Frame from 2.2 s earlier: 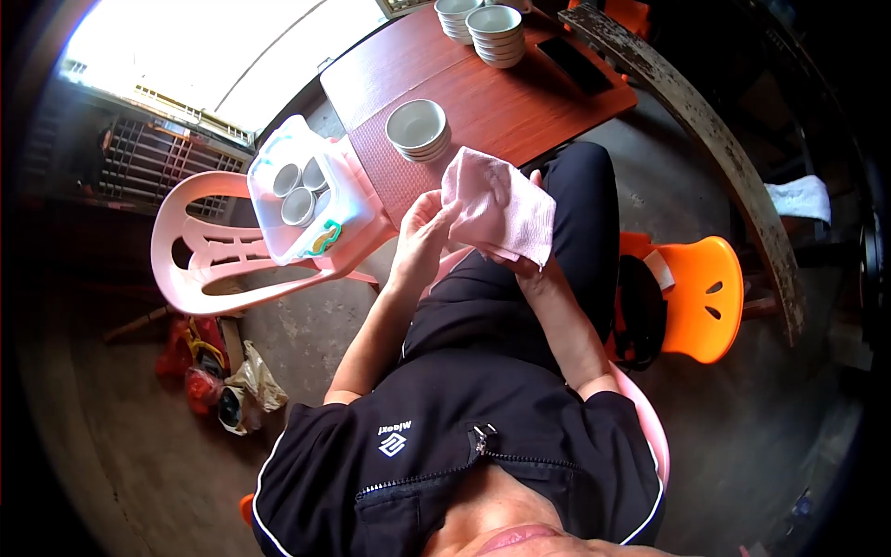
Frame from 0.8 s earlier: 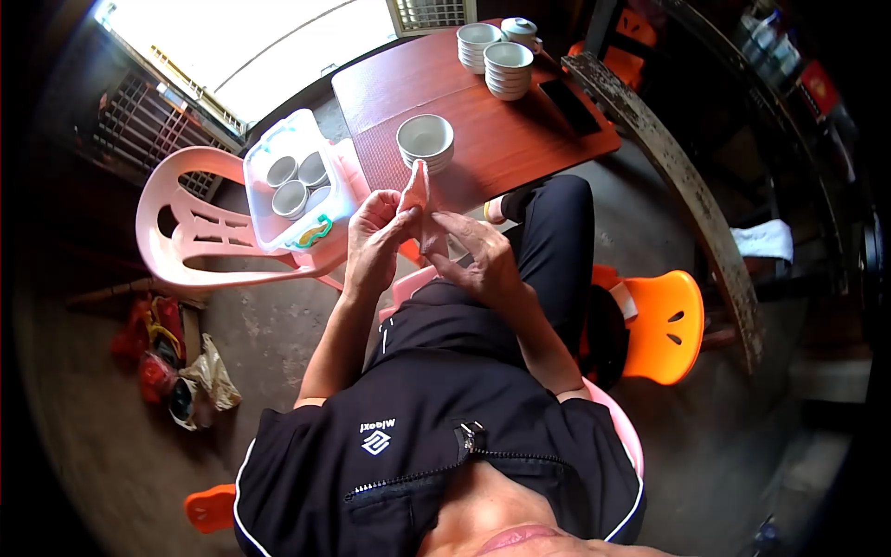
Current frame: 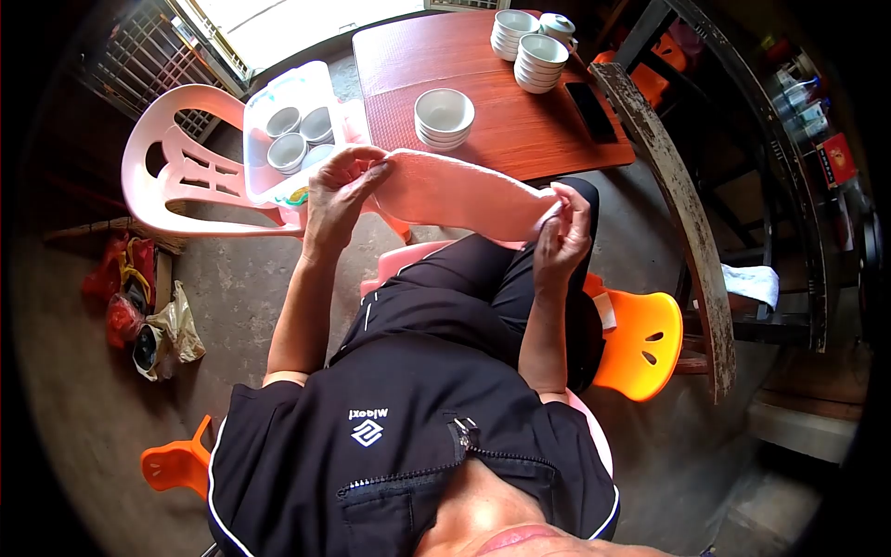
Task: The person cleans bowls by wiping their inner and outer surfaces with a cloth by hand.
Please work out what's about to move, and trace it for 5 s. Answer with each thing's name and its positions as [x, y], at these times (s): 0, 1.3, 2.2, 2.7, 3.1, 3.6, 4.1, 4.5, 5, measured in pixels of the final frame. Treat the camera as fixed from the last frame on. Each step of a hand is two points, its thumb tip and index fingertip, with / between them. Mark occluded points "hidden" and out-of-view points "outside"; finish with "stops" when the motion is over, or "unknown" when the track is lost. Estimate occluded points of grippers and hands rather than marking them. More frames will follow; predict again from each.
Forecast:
pink cloth: [464, 196] [454, 198] [456, 185] [459, 191] [457, 194] [458, 197] [457, 197] [457, 206] [468, 220]
left hand: [387, 165]/[386, 155] [366, 173]/[365, 150] [368, 166]/[371, 161] [443, 196]/[442, 188] [459, 205]/[461, 194] [463, 210]/[465, 197] [453, 211]/[468, 203] [436, 209]/[438, 183] [438, 223]/[436, 208]
right hand: [559, 211]/[557, 188] [545, 204]/[549, 188] [538, 192]/[540, 184] [477, 201]/[482, 194] [476, 203]/[476, 191] [476, 203]/[471, 194] [470, 205]/[468, 192] [485, 209]/[480, 190] [512, 203]/[501, 189]

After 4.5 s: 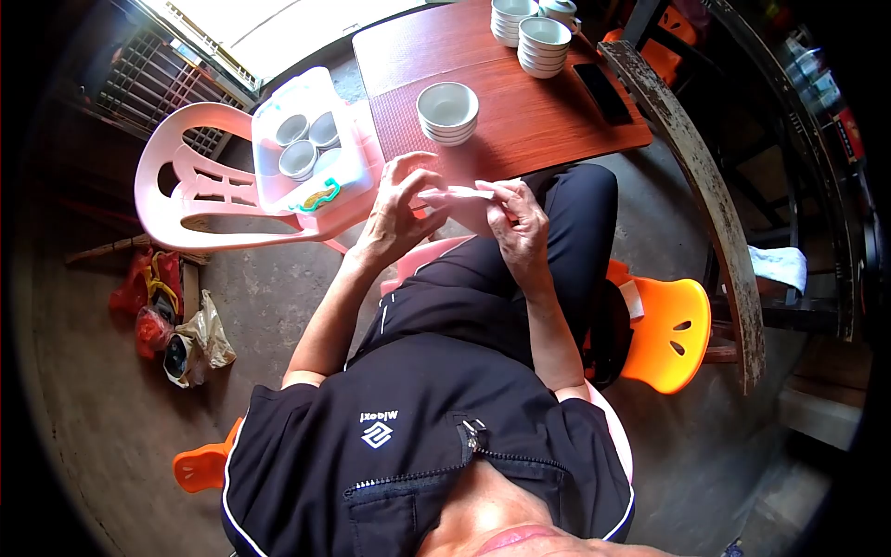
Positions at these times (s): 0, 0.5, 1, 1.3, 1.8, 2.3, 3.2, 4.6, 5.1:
pink cloth: [462, 203] [475, 217] [481, 205] [465, 200] [494, 211] [514, 193] [535, 182] [540, 202] [519, 212]
white ceramic bowl: [447, 106] [447, 106] [447, 106] [447, 106] [451, 106] [451, 106] [522, 215] [520, 229] [510, 228]
left hand: [442, 208]/[441, 181] [445, 222]/[441, 207] [470, 217]/[482, 215] [442, 201]/[456, 196] [463, 127]/[456, 108] [466, 128]/[459, 133] [508, 233]/[507, 216] [506, 244]/[495, 238] [515, 246]/[500, 236]
right hand: [492, 205]/[484, 185] [519, 196]/[507, 182] [534, 180]/[533, 159] [479, 215]/[498, 162] [520, 184]/[502, 181] [539, 181]/[530, 170] [534, 196]/[531, 178] [546, 188]/[528, 207] [529, 203]/[527, 196]

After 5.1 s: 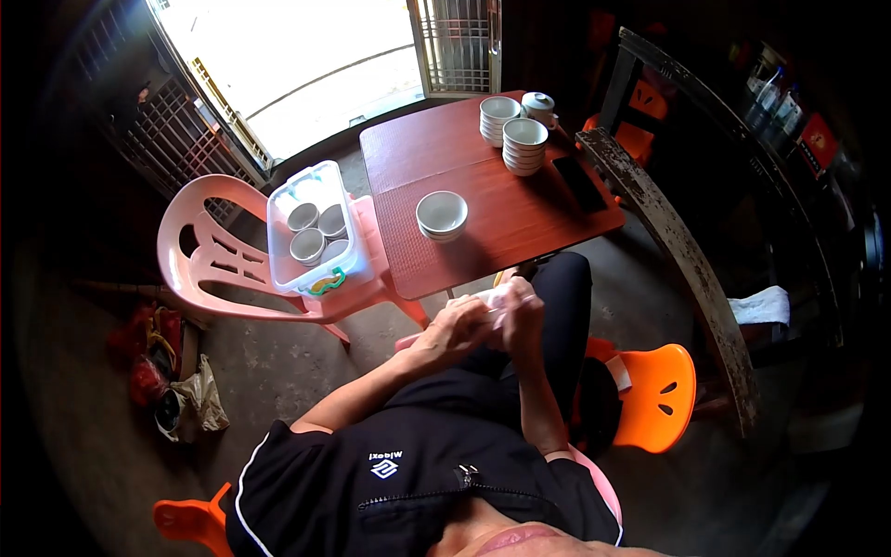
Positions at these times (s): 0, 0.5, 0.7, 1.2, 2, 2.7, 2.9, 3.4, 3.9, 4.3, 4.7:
left hand: [496, 328]/[484, 320] [486, 325]/[475, 321] [488, 322]/[474, 323] [483, 313]/[463, 320] [491, 331]/[483, 321] [484, 320]/[479, 316] [489, 326]/[483, 316] [492, 334]/[478, 323] [491, 331]/[482, 326] [489, 326]/[481, 323] [485, 325]/[479, 315]
right hand: [509, 291]/[508, 285] [518, 281]/[511, 288] [527, 277]/[506, 296] [532, 281]/[520, 283] [502, 293]/[501, 300] [526, 283]/[512, 283] [504, 288]/[498, 296] [505, 290]/[503, 292] [503, 288]/[496, 304] [498, 292]/[498, 296] [525, 280]/[509, 289]

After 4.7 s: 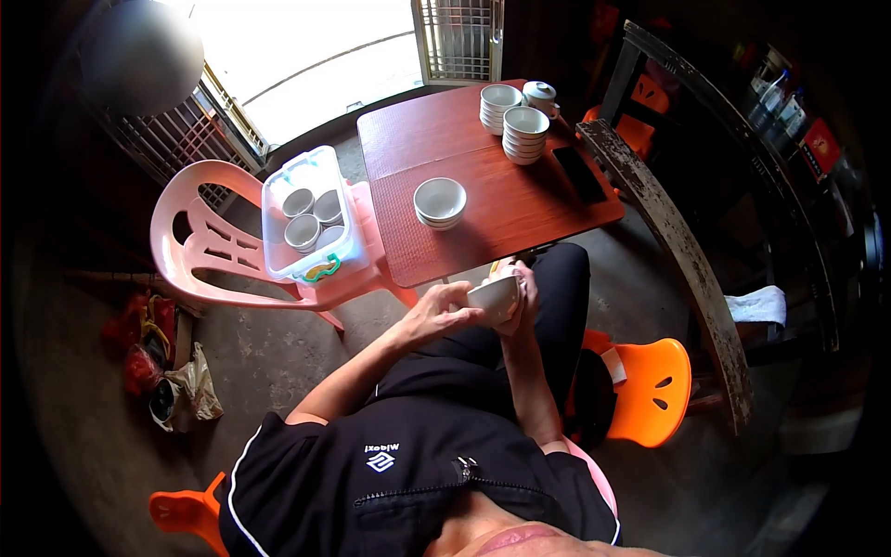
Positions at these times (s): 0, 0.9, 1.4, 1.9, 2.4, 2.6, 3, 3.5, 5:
pink cloth: [512, 278] [510, 279] [512, 284] [510, 280] [512, 283] [509, 283] [509, 281] [499, 288] [493, 296]
right hand: [524, 270]/[508, 278] [524, 268]/[503, 270] [521, 264]/[504, 278] [508, 278]/[507, 270] [521, 266]/[507, 277] [514, 270]/[501, 281] [519, 273]/[505, 275] [506, 271]/[495, 283] [498, 275]/[496, 291]

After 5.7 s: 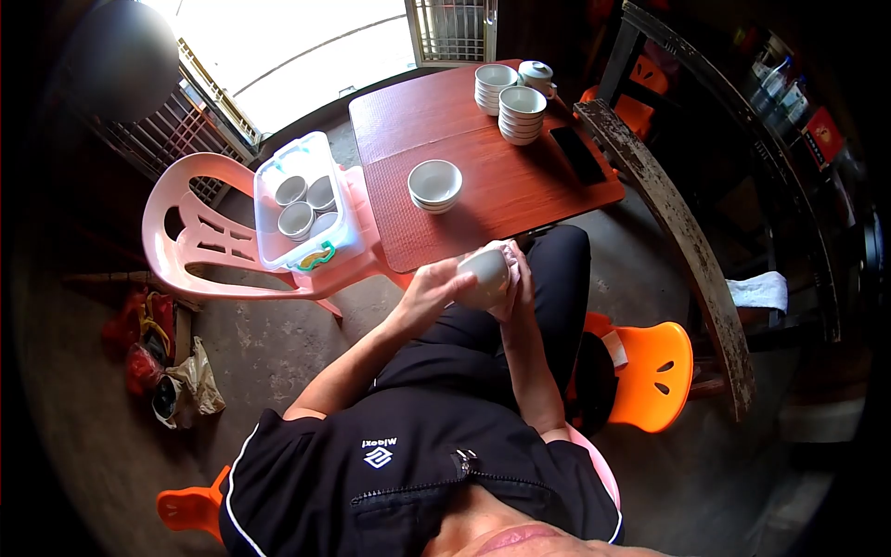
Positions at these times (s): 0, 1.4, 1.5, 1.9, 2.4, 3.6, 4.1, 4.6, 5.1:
pink cloth: [511, 270] [478, 271] [490, 269] [495, 261] [508, 283] [510, 278] [508, 282] [507, 268] [502, 288]
white ceramic bowl: [482, 280] [468, 293] [473, 294] [484, 289] [491, 291] [492, 300] [489, 296] [487, 295] [479, 266]
left hand: [472, 277]/[478, 278] [469, 311]/[477, 293] [470, 313]/[478, 293] [474, 324]/[480, 305] [474, 328]/[483, 308] [474, 332]/[482, 311] [470, 333]/[475, 319] [470, 333]/[477, 317] [485, 297]/[488, 285]
right hand: [518, 260]/[498, 247] [476, 279]/[466, 264] [483, 269]/[469, 265] [507, 246]/[482, 256] [493, 251]/[489, 270] [504, 252]/[497, 275] [494, 256]/[492, 274] [495, 254]/[492, 276] [502, 254]/[472, 245]

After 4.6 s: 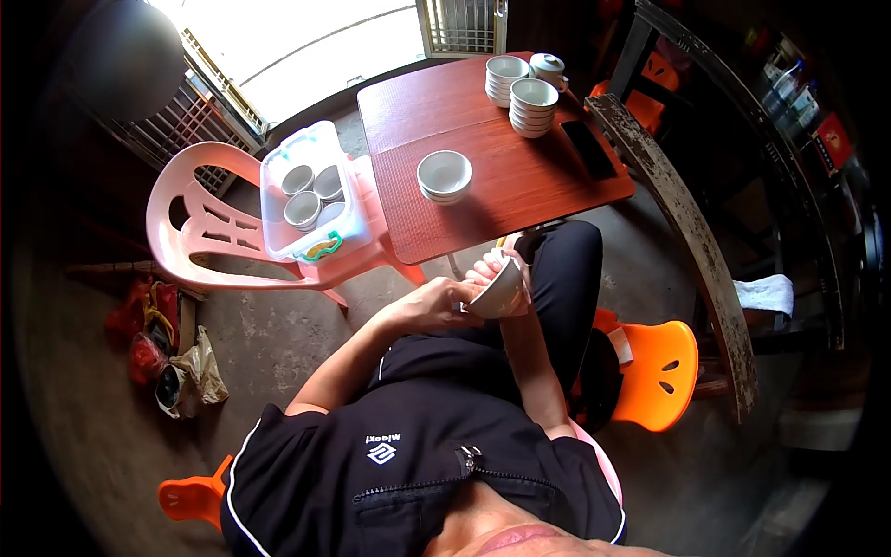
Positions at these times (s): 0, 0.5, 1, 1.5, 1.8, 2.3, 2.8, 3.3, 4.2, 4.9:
pink cloth: [517, 262] [512, 282] [501, 257] [490, 260] [476, 267] [504, 255] [469, 275] [505, 266] [512, 254] [517, 253]
white ceramic bowl: [497, 290] [489, 260] [476, 254] [447, 240] [466, 282] [485, 275] [469, 289] [484, 284] [497, 271] [475, 259]
left hand: [478, 328]/[485, 311] [495, 291]/[498, 279] [484, 277]/[490, 264] [450, 244]/[459, 229] [470, 315]/[472, 302] [478, 310]/[487, 299] [482, 308]/[488, 299] [487, 311]/[491, 300] [494, 310]/[502, 298] [456, 264]/[474, 242]
right hand: [505, 248]/[502, 270] [513, 247]/[482, 238] [510, 245]/[498, 227] [497, 253]/[489, 233] [478, 268]/[468, 257] [493, 262]/[481, 243] [476, 277]/[472, 266] [499, 249]/[490, 248] [481, 274]/[495, 244] [528, 241]/[508, 228]

